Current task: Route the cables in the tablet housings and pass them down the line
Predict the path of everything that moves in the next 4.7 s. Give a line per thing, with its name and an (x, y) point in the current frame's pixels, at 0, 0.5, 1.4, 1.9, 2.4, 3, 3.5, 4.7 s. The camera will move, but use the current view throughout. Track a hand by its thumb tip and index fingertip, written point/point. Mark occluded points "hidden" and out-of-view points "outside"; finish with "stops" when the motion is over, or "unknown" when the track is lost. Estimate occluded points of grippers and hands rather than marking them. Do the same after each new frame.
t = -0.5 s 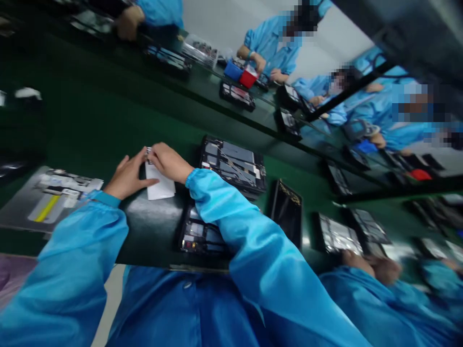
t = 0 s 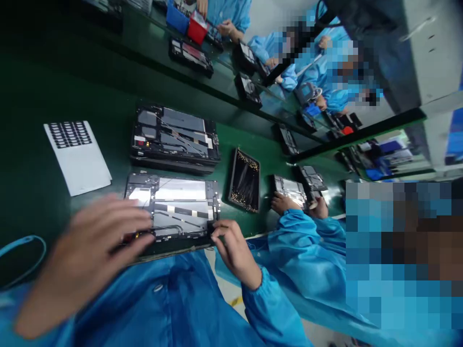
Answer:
left hand: (138, 235)/(149, 217) (198, 237)/(199, 236) (198, 236)/(201, 239) (202, 234)/(201, 238) (202, 234)/(201, 238) (201, 234)/(199, 235) (199, 236)/(199, 234) (147, 239)/(128, 203)
right hand: (216, 236)/(212, 235) (206, 239)/(202, 237) (208, 239)/(204, 237) (210, 238)/(207, 236) (211, 239)/(207, 236) (212, 247)/(209, 235) (207, 248)/(204, 238) (205, 238)/(219, 214)

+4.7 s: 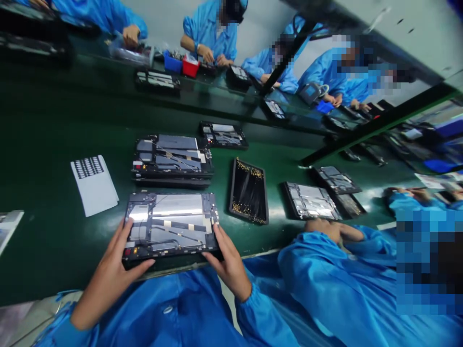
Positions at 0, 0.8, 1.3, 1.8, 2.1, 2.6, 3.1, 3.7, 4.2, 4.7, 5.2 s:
black tablet housing: (172, 225) (173, 190) (169, 157) stops
black tablet housing: (224, 135) (224, 135) (224, 135) (188, 122) (168, 110) (148, 150) (166, 232) (169, 229) (169, 229) (169, 229) (170, 222)
white sheet of black stickers: (95, 185) (95, 185) (95, 185) (95, 185) (95, 185) (95, 185) (95, 185) (89, 231) (95, 229) (97, 216) (97, 216)
left hand: (147, 254)/(130, 220) (143, 227)/(102, 185) (128, 149)/(112, 131) (155, 119)/(154, 124) (150, 116)/(148, 117) (68, 201)/(60, 153) (90, 227)/(102, 214) (100, 224)/(94, 196) (99, 227)/(90, 196) (104, 248)/(105, 236) (148, 260)/(151, 254)
right hand: (206, 254)/(216, 227) (213, 226)/(226, 203) (214, 154)/(220, 141) (209, 129)/(212, 129) (190, 117)/(193, 120) (224, 187)/(225, 170) (201, 232)/(204, 218) (92, 218)/(86, 220) (85, 214)/(87, 216) (150, 252)/(145, 255) (167, 263)/(159, 261)

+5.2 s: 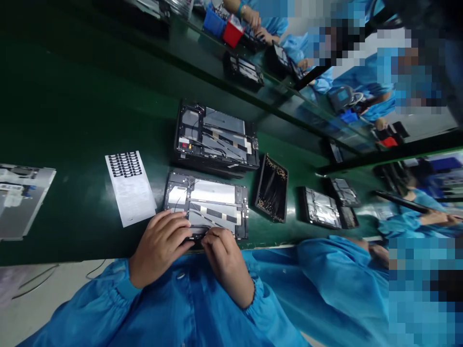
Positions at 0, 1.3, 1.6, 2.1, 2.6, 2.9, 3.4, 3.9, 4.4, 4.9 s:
black tablet housing: (206, 205) (208, 204) (208, 205) (209, 204) (207, 204) (198, 217) (198, 217) (198, 217) (210, 208) (207, 206)
left hand: (190, 239)/(192, 234) (197, 236)/(198, 238) (195, 237)/(197, 241) (195, 236)/(197, 241) (195, 243)/(198, 239) (139, 196)/(141, 176) (137, 193)/(123, 156) (137, 188)/(126, 155) (221, 256)/(228, 251) (231, 238)/(232, 236)
right hand: (206, 243)/(199, 241) (206, 242)/(204, 239) (207, 242)/(204, 240) (207, 241)/(203, 239) (204, 250)/(201, 239) (193, 234)/(184, 223) (125, 176)/(125, 176) (147, 156)/(146, 161) (251, 246)/(248, 246) (239, 241)/(233, 239)

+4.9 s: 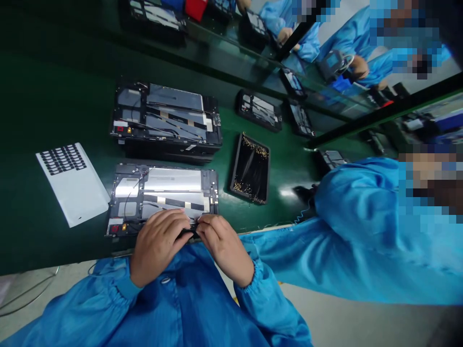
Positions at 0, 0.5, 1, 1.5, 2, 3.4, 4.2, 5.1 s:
black tablet housing: (163, 200) (162, 199) (162, 198) (163, 199) (163, 200) (164, 199) (163, 198) (162, 115)
black tablet housing: (260, 110) (260, 110) (260, 110) (260, 110) (260, 110) (260, 110) (260, 110) (195, 81)
left hand: (189, 231)/(189, 229) (190, 229)/(190, 232) (193, 229)/(192, 230) (192, 228)/(193, 231) (191, 228)/(194, 231) (145, 230)/(148, 223) (107, 235)/(99, 201) (115, 27)/(125, 63)
right hand: (199, 233)/(194, 231) (197, 232)/(191, 231) (206, 234)/(202, 229) (204, 232)/(199, 229) (205, 235)/(197, 228) (196, 243)/(192, 230) (215, 226)/(225, 204) (223, 87)/(226, 88)

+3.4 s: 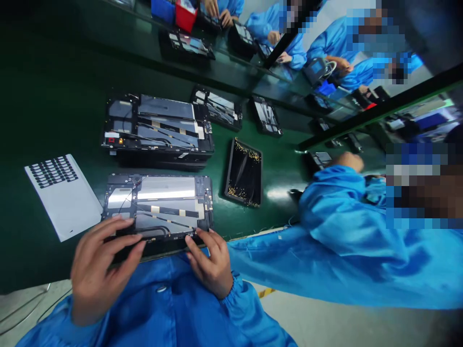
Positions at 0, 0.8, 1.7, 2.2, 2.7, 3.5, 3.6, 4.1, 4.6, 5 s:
black tablet housing: (158, 208) (155, 209) (147, 124) stops
black tablet housing: (217, 108) (217, 108) (187, 89) (152, 52) (175, 199) (125, 224) (125, 224) (125, 224) (146, 208) (157, 205)
white sheet of black stickers: (64, 197) (64, 197) (64, 197) (64, 197) (64, 197) (77, 209) (75, 209) (72, 208) (61, 197) (61, 197)
left hand: (138, 241)/(141, 234) (99, 248)/(90, 214) (106, 42)/(117, 75) (119, 49)/(114, 56) unknown
right hand: (192, 251)/(187, 238) (210, 233)/(218, 211) (214, 95)/(217, 96) (189, 67)/(191, 69) (260, 208)/(260, 183) (50, 225)/(50, 229) (50, 208)/(49, 212) (56, 188)/(57, 190) (170, 237)/(165, 240) (154, 249)/(150, 248)

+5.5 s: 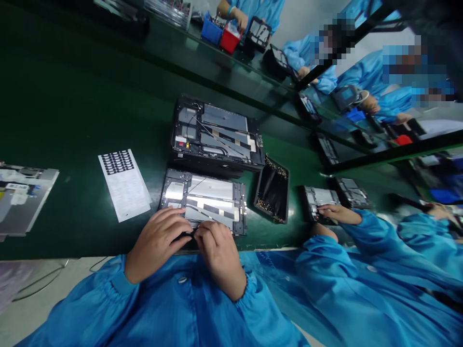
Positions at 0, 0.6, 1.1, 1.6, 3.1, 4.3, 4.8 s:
black tablet housing: (203, 202) (203, 202) (204, 201) (204, 201) (199, 213) (198, 203) (197, 204)
left hand: (190, 236)/(192, 233) (189, 235)/(193, 236) (191, 232)/(194, 235) (190, 232)/(194, 235) (133, 189)/(120, 154) (226, 232)/(224, 235) (228, 232)/(228, 235)
right hand: (197, 236)/(195, 237) (204, 238)/(200, 235) (202, 236)/(200, 234) (203, 235)/(199, 233) (126, 169)/(127, 170) (235, 236)/(230, 235) (234, 236)/(229, 233)

